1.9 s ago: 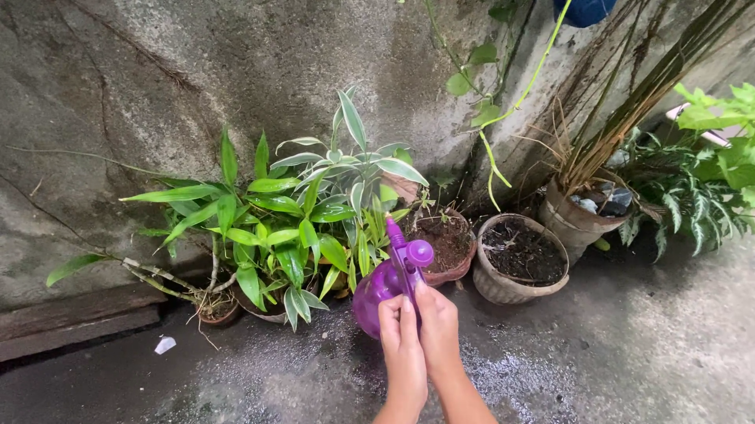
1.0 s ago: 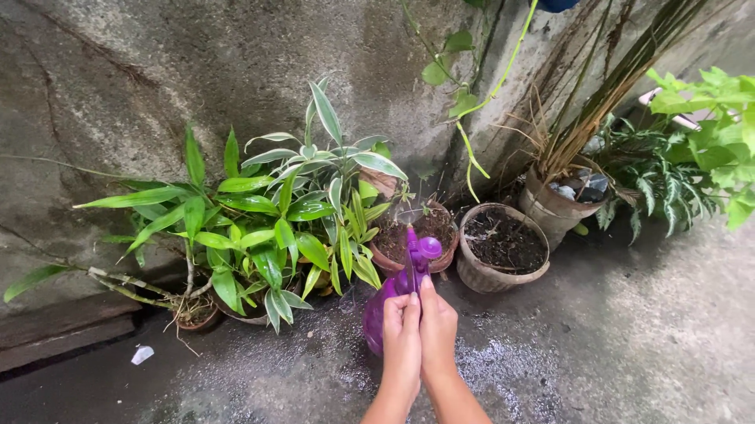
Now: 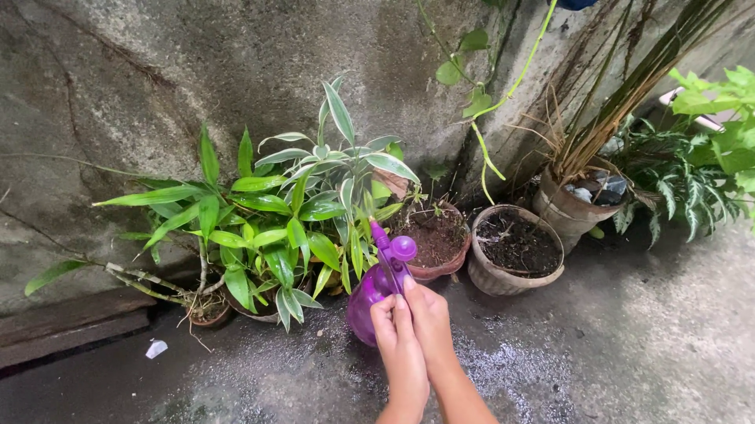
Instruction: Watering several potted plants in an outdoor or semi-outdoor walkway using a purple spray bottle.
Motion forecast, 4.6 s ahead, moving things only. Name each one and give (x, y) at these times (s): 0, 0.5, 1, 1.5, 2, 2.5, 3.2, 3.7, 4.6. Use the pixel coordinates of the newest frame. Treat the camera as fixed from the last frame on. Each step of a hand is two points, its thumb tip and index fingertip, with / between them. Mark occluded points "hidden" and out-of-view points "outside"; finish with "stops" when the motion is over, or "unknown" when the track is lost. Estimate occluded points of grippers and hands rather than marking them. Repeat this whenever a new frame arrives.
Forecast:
purple spray bottle: (380, 287) (375, 313) (366, 300) (329, 296) (276, 314) (313, 305) (363, 284) (381, 283) (428, 293)
left hand: (398, 304)/(403, 299) (388, 306)/(397, 308) (381, 307)/(391, 304) (359, 318)/(361, 304) (307, 332)/(310, 318) (331, 310)/(341, 305) (384, 304)/(391, 297) (402, 303)/(410, 296) (440, 298)/(450, 302)
right hand: (409, 282)/(393, 304) (397, 289)/(388, 315) (389, 288)/(378, 310) (360, 289)/(351, 312) (304, 299)/(301, 328) (342, 280)/(329, 309) (402, 275)/(382, 298) (425, 276)/(402, 298) (460, 281)/(440, 301)

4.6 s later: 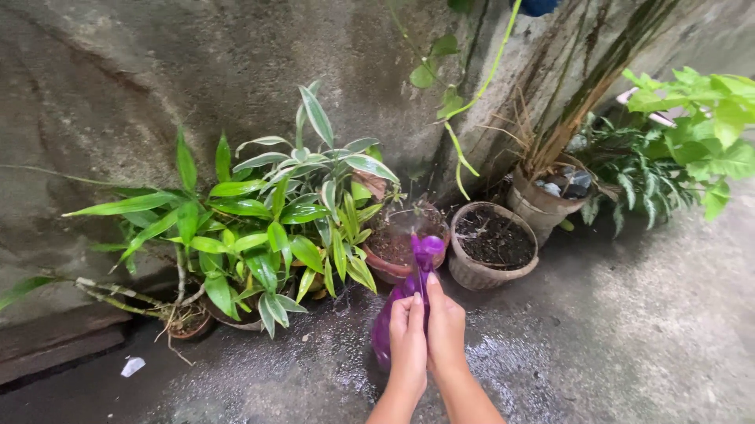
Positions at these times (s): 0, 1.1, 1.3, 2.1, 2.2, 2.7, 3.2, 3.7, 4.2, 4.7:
purple spray bottle: (405, 294) (444, 300) (476, 283) (715, 194) (728, 174) (632, 161) (623, 174) (585, 218) (602, 216) (603, 243)
left hand: (416, 299)/(426, 302) (455, 309)/(463, 312) (485, 304)/(490, 308) (717, 231)/(722, 245) (728, 211)/(736, 227) (638, 166)/(632, 171) (627, 191)/(630, 193) (587, 232)/(588, 231) (617, 233)/(616, 226) (612, 252)/(612, 251)
right hand: (434, 280)/(417, 301) (479, 291)/(454, 306) (517, 285)/(483, 298) outside outside (688, 150)/(652, 166) (684, 156)/(650, 178) (632, 204)/(607, 218) (652, 208)/(624, 220) (641, 228)/(614, 244)

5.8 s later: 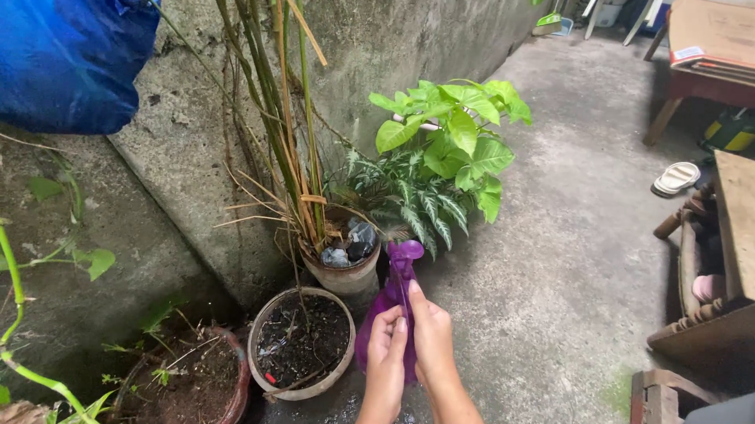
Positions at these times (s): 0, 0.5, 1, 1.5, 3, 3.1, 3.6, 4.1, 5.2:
purple spray bottle: (390, 306) (398, 305) (408, 299) (398, 300) (398, 304) (398, 305) (403, 301) (389, 272) (441, 221)
left hand: (400, 320)/(407, 311) (411, 320)/(417, 310) (423, 315)/(429, 305) (414, 317)/(418, 305) (584, 417)/(549, 406) (561, 386)/(529, 381) (396, 302)/(385, 322) (398, 280)/(408, 268) (463, 238)/(452, 230)
right hand: (416, 287)/(397, 309) (428, 288)/(409, 307) (443, 284)/(420, 300) (431, 283)/(411, 303) (428, 281)/(408, 301) (429, 282)/(409, 301) (420, 281)/(402, 304) (427, 249)/(408, 268) (460, 217)/(447, 233)

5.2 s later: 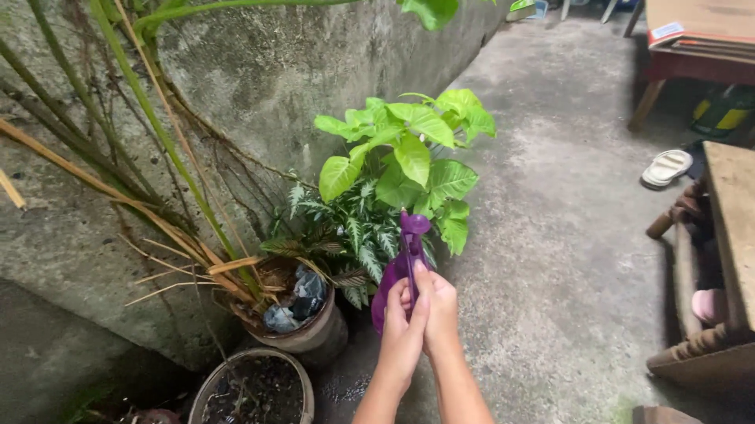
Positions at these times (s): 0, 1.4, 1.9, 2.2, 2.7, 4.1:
purple spray bottle: (400, 271) (389, 278) (414, 294) (397, 288) (374, 289) (209, 306)
left hand: (424, 295)/(414, 280) (425, 330)/(405, 290) (428, 329)/(419, 303) (423, 328)/(409, 300) (416, 330)/(389, 298) (319, 353)/(248, 303)
right hand: (422, 265)/(409, 284) (417, 281)/(400, 297) (425, 288)/(407, 307) (414, 286)/(399, 305) (397, 286)/(385, 309) (266, 281)/(250, 310)

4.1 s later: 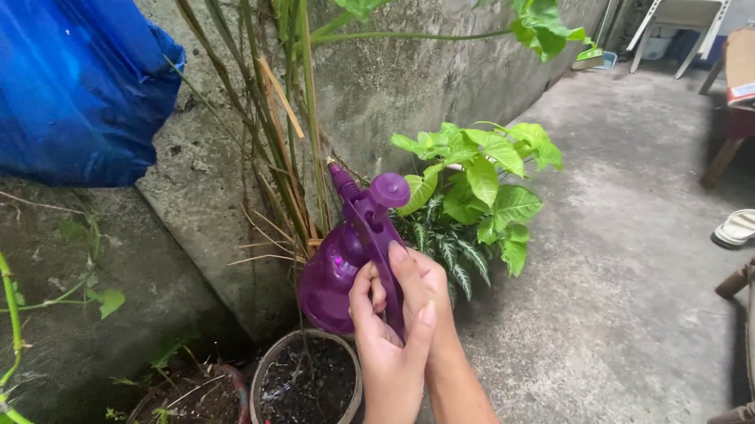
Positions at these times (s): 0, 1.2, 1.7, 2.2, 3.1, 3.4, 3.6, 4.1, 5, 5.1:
purple spray bottle: (352, 261) (394, 279) (416, 298) (406, 294) (454, 281) (462, 284) (471, 286) (469, 292) stops
left hand: (431, 310)/(376, 265) (448, 307)/(416, 277) (456, 316)/(436, 296) (468, 319)/(430, 293) (491, 325)/(470, 286) (498, 327)/(478, 287) (501, 327)/(485, 290) (498, 325)/(485, 297) (494, 327)/(485, 307) (494, 328)/(482, 304)
right hand: (397, 249)/(378, 271) (431, 264)/(415, 285) (441, 279)/(430, 303) (441, 280)/(428, 301) (483, 280)/(463, 294) (496, 282)/(474, 295) (502, 284)/(478, 297) (497, 287)/(474, 303) (492, 292)/(471, 310) (490, 289)/(468, 305)

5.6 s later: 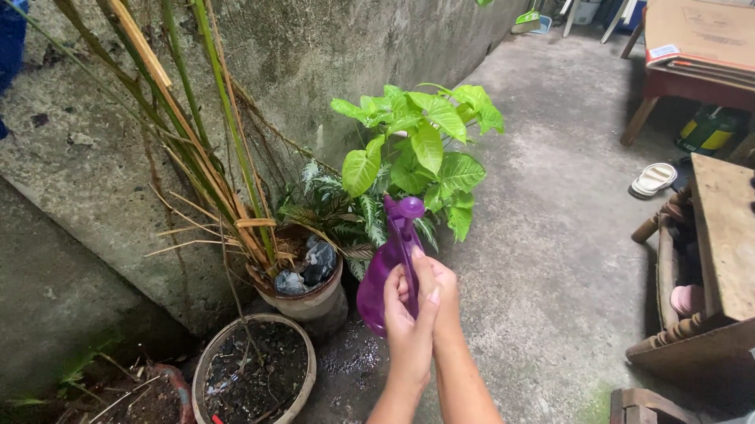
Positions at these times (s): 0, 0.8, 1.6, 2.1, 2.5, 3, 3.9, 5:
purple spray bottle: (388, 266) (374, 290) (389, 299) (401, 284) (446, 254) (427, 249) (286, 244) (279, 201)
left hand: (438, 293)/(412, 263) (424, 291)/(396, 273) (430, 286)/(412, 275) (438, 283)/(418, 269) (476, 298)/(457, 259) (466, 302)/(441, 260) (400, 301)/(319, 265) (337, 212)/(299, 201)
right hand: (418, 251)/(405, 274) (397, 260)/(393, 288) (416, 256)/(408, 279) (434, 252)/(418, 274) (481, 250)/(455, 263) (457, 250)/(436, 265) (351, 240)/(332, 264) (308, 186)/(302, 217)

